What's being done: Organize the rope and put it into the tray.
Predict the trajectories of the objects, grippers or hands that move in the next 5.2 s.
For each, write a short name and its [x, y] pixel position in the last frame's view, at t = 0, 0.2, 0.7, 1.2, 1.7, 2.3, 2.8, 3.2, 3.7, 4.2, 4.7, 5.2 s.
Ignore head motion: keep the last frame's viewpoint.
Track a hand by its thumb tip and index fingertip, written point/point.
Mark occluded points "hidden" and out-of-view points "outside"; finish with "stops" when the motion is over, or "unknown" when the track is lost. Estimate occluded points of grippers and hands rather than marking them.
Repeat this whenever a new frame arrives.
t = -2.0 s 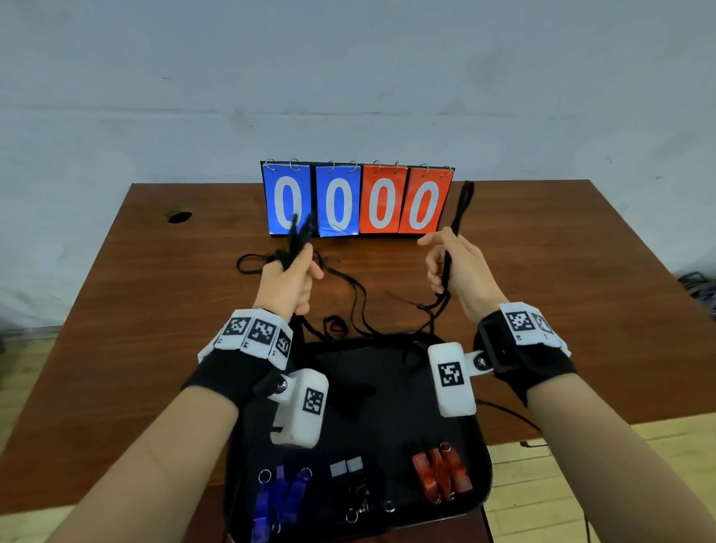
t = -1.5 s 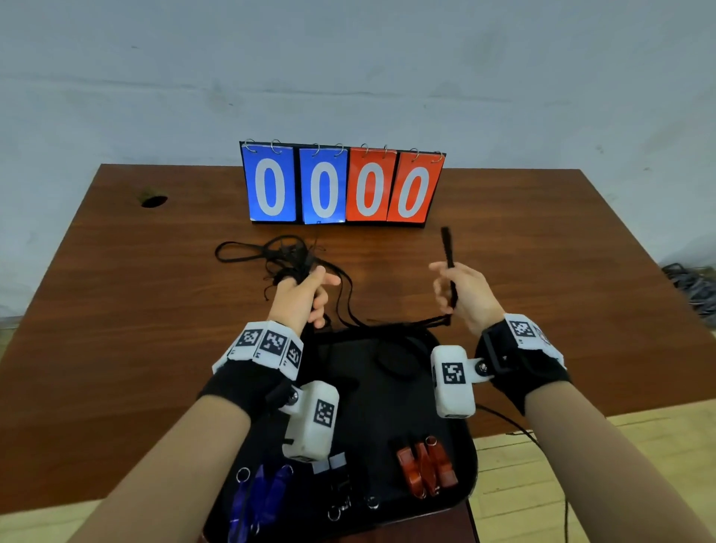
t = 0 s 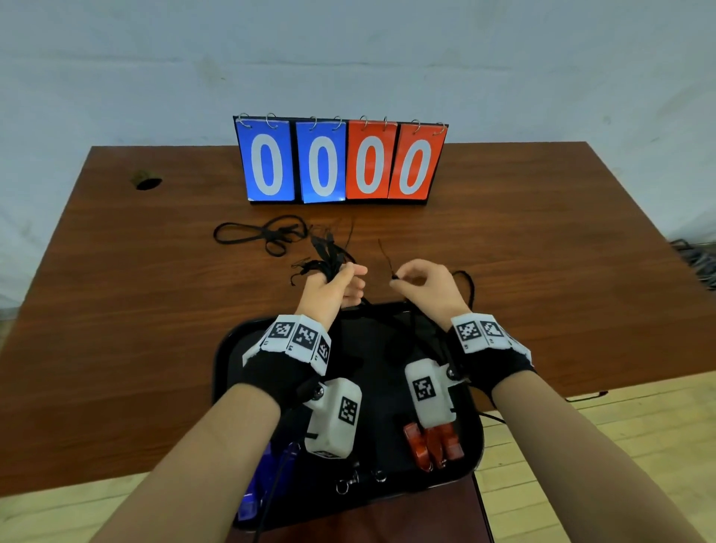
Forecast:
bundle of black ropes: [330, 264] [338, 255] [288, 215] [260, 316] [203, 240] [207, 243] [207, 249] [212, 251] [231, 242] [224, 238] [233, 281] [197, 236]
black rope: [468, 286] [372, 280] hidden hidden hidden hidden hidden hidden hidden hidden hidden hidden
black rope: [344, 266] [344, 266] [344, 266] [344, 266] [314, 240] [295, 246] [226, 247] hidden hidden hidden hidden hidden
left hand: [350, 261]/[369, 273] [366, 246]/[371, 259] [309, 196]/[312, 235] [245, 228]/[243, 243] [218, 220]/[236, 247] [223, 230]/[240, 247] [231, 237]/[247, 257] [231, 238]/[246, 258] [259, 231]/[259, 270] [256, 228]/[243, 262] [237, 203]/[213, 224] [231, 225]/[210, 246]
right hand: [392, 281]/[395, 279] [367, 247]/[371, 245] [307, 263]/[286, 284] [315, 377]/[311, 357] [318, 242]/[324, 234] [297, 238]/[299, 239] [237, 248]/[227, 250] [235, 277]/[227, 282] [250, 232]/[248, 262] [273, 192]/[265, 209] [268, 295]/[264, 304] [313, 236]/[306, 224]

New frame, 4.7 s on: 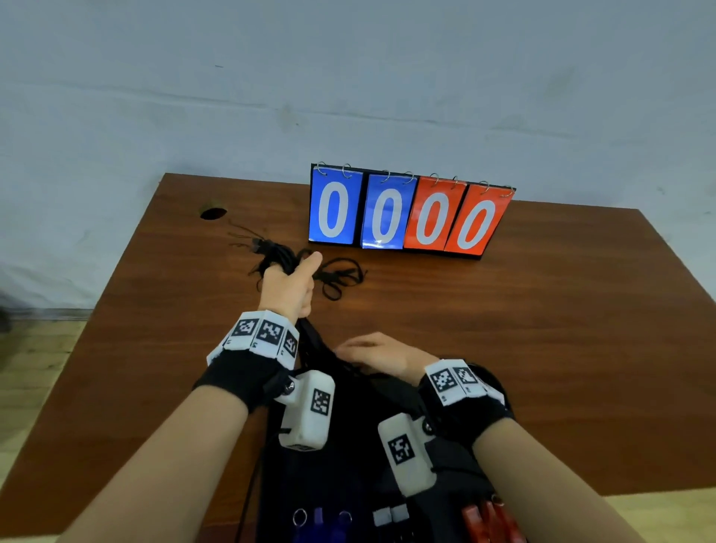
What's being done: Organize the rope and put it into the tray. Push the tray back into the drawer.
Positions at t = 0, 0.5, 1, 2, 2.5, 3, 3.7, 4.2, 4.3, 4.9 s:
bundle of black ropes: [308, 334] [264, 270] [264, 275] [309, 288] [338, 296] [342, 366] [418, 441] [446, 459] [450, 453] [411, 448]
looped black rope: [338, 274] [338, 274] [330, 277] [377, 282] [363, 280] hidden hidden hidden hidden hidden
left hand: [319, 254]/[297, 275] [301, 271]/[282, 291] [306, 277]/[286, 295] [354, 300]/[350, 295] [370, 278]/[373, 292] [357, 233]/[370, 273] [360, 253]/[369, 303] [328, 330]/[339, 356] [328, 350]/[334, 369] [320, 414]/[290, 414]
right hand: [334, 348]/[325, 355] [369, 283]/[362, 269] [375, 276]/[370, 280] [436, 188]/[431, 189] [371, 210]/[363, 214] [333, 317]/[322, 273] [361, 336]/[352, 336] [455, 374]/[460, 375] [460, 381]/[462, 369] [482, 411]/[458, 382]

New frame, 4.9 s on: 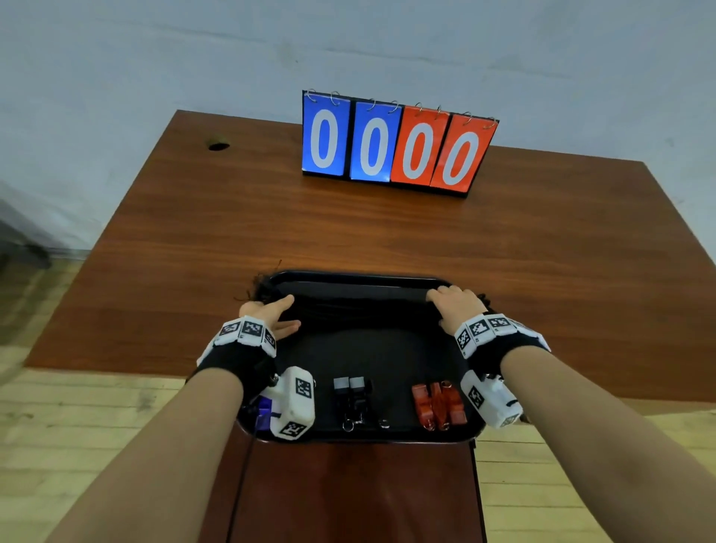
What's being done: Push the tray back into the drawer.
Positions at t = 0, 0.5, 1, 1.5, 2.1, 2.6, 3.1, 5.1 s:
bundle of black ropes: [360, 310] [369, 318] [329, 496] [329, 496] [329, 496] [329, 496] [329, 496] hidden
black tray: [361, 353] [361, 353] [361, 352] [345, 391] [345, 451] [345, 498] [337, 459] [328, 400]
wooden desk drawer: [352, 490] [352, 490] [352, 490] [352, 490] [352, 490] [352, 490] [352, 490] [321, 426]
left hand: [296, 301]/[273, 306] [259, 307]/[245, 305] [249, 314]/[254, 334] [186, 336]/[211, 362] unknown
right hand: [444, 317]/[427, 294] [481, 310]/[478, 308] [478, 341]/[474, 348] [477, 379]/[463, 391] unknown

